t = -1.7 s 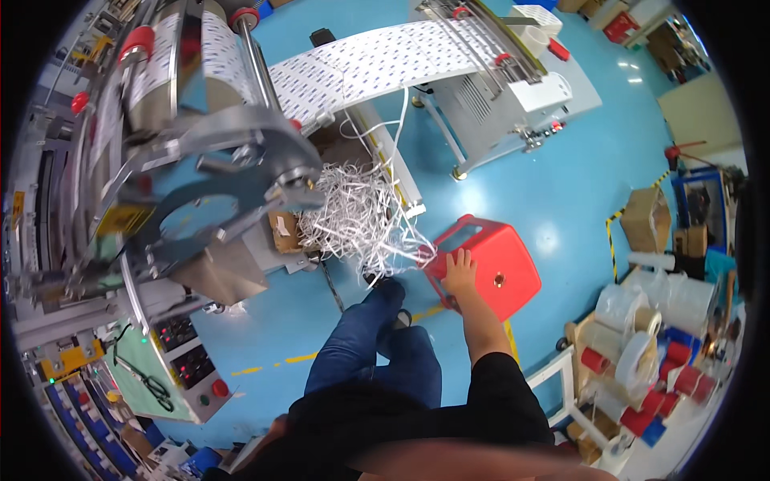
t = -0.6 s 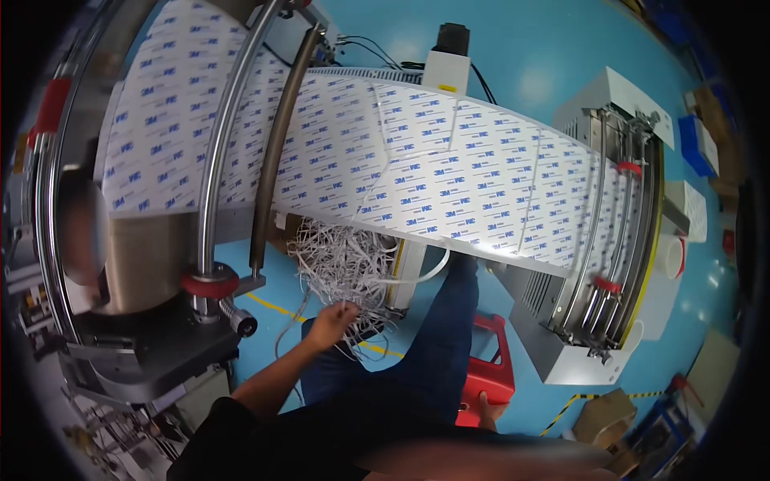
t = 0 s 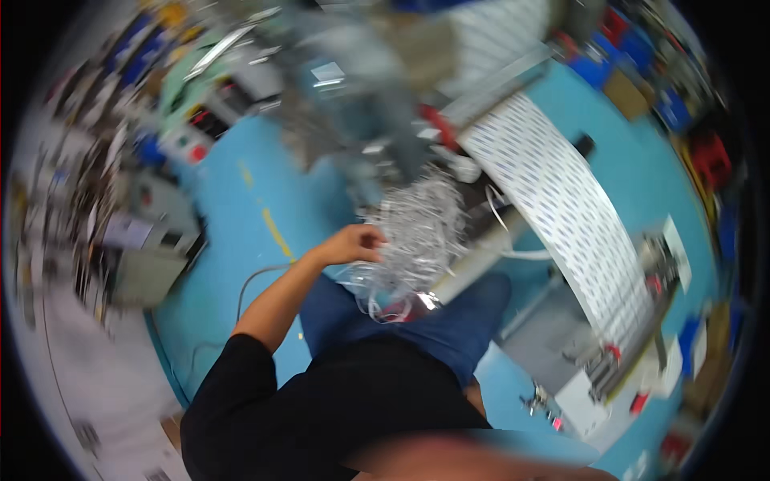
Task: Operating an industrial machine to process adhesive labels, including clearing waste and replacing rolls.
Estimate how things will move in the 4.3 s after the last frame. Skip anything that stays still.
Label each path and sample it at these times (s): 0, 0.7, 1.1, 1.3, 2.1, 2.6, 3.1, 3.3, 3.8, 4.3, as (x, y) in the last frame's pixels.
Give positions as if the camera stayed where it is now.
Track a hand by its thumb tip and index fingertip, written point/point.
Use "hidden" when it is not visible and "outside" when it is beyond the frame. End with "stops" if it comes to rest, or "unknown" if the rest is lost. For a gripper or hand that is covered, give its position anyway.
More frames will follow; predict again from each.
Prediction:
long white edge trim strips: (514, 254) (514, 254) (514, 254) (514, 254) (491, 245) (468, 222) (467, 224) (470, 222) (445, 210) (417, 178)
left hand: (381, 253)/(382, 241) (178, 141)/(170, 141) (317, 199)/(314, 184) (474, 232)/(474, 220) (447, 208)/(445, 214) (364, 188)/(366, 192) (358, 178)/(358, 186) (354, 179)/(355, 185) (322, 174)/(320, 179) (267, 158)/(268, 163)
right hand: (466, 383)/(470, 376) (479, 304)/(484, 299) (480, 290)/(484, 288) (480, 291)/(484, 288) (479, 286)/(481, 286) (460, 255)/(462, 258) (458, 258)/(461, 259) (458, 259)/(461, 260) (453, 252)/(455, 254) (408, 208)/(412, 203)

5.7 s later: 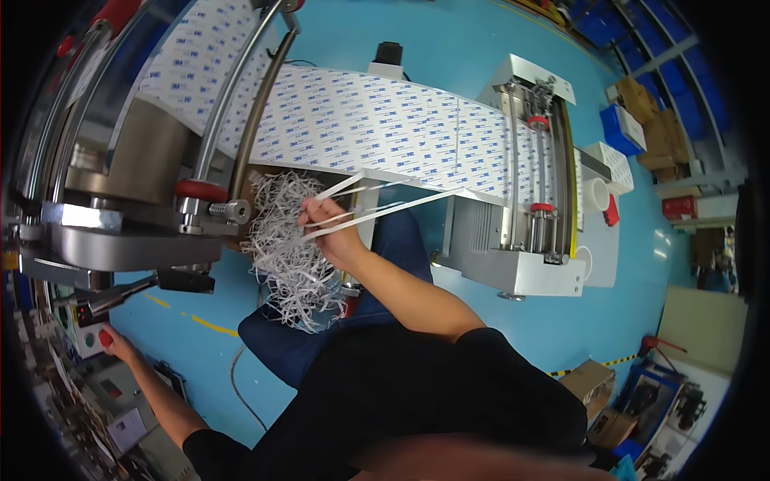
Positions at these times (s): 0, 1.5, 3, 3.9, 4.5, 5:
long white edge trim strips: (349, 218) (257, 250) hidden hidden hidden hidden
clear film strip: hidden hidden hidden hidden (402, 84) (384, 89)
left hand: (107, 326)/(107, 329) (247, 233)/(247, 225) (251, 230)/(252, 226) (334, 138)/(335, 133) (396, 81)/(396, 79) (366, 79)/(366, 78)
right hand: (315, 203)/(306, 207) (237, 262)/(234, 253) (385, 275)/(379, 249) (390, 277)/(380, 256) (401, 276)/(390, 248) (400, 272)/(387, 248)

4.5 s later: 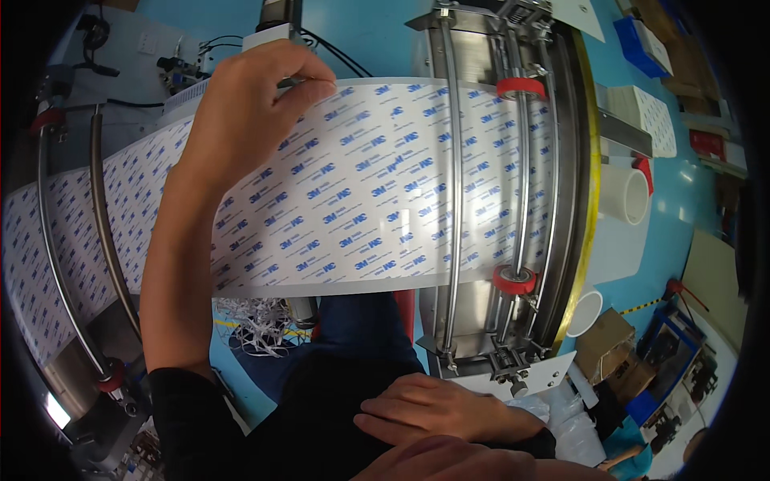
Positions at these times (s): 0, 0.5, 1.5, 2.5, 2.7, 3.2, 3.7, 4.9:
clear film strip: (336, 88) (300, 114) (328, 96) (264, 196) (238, 217) (184, 253) (171, 287) (159, 341)
left hand: (321, 89)/(321, 83) (260, 110)/(263, 104) (299, 90)/(308, 104) (203, 203)/(210, 210) (181, 218)/(190, 226) (145, 253)/(154, 260) (148, 289)/(158, 297) (149, 368)/(156, 353)
right hand: (392, 438)/(372, 416) (391, 436)/(369, 416) (400, 431)/(375, 413) (392, 419)/(378, 409) (392, 421)/(377, 411) (393, 416)/(378, 406) (393, 416)/(381, 401) (379, 407)/(374, 395)

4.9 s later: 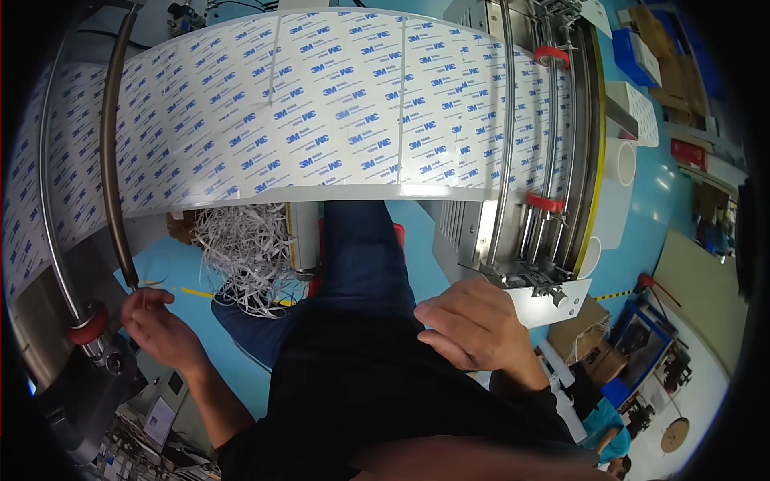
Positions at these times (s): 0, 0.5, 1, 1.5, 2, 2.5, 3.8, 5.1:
tangled pile of white paper scraps: (244, 250) (244, 250) (244, 250) (244, 250) (244, 250) (244, 250) (244, 250) (229, 229)
left hand: (137, 312)/(147, 293) (209, 307)/(212, 291) (244, 290)/(252, 283) (387, 291)/(388, 276) (442, 235)/(460, 178) (466, 225)/(486, 168) (287, 319)/(290, 302) (238, 259)/(237, 251)
right hand: (427, 335)/(430, 316) (438, 154)/(430, 123) (422, 139)/(427, 134) (451, 346)/(450, 339) (493, 340)/(497, 336) (471, 341)/(476, 333) (281, 337)/(272, 326) (243, 264)/(235, 258)

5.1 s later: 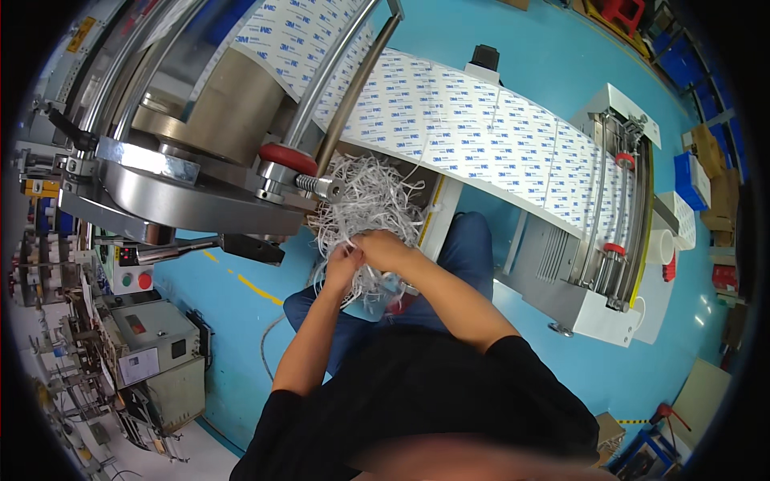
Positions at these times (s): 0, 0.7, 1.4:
tangled pile of white paper scraps: (367, 220) (372, 217) (361, 244)
left hand: (360, 248)/(360, 243) (353, 263)/(344, 244) (201, 264)/(197, 269)
right hand: (367, 252)/(361, 244) (376, 257)/(372, 251) (417, 257)/(413, 252)

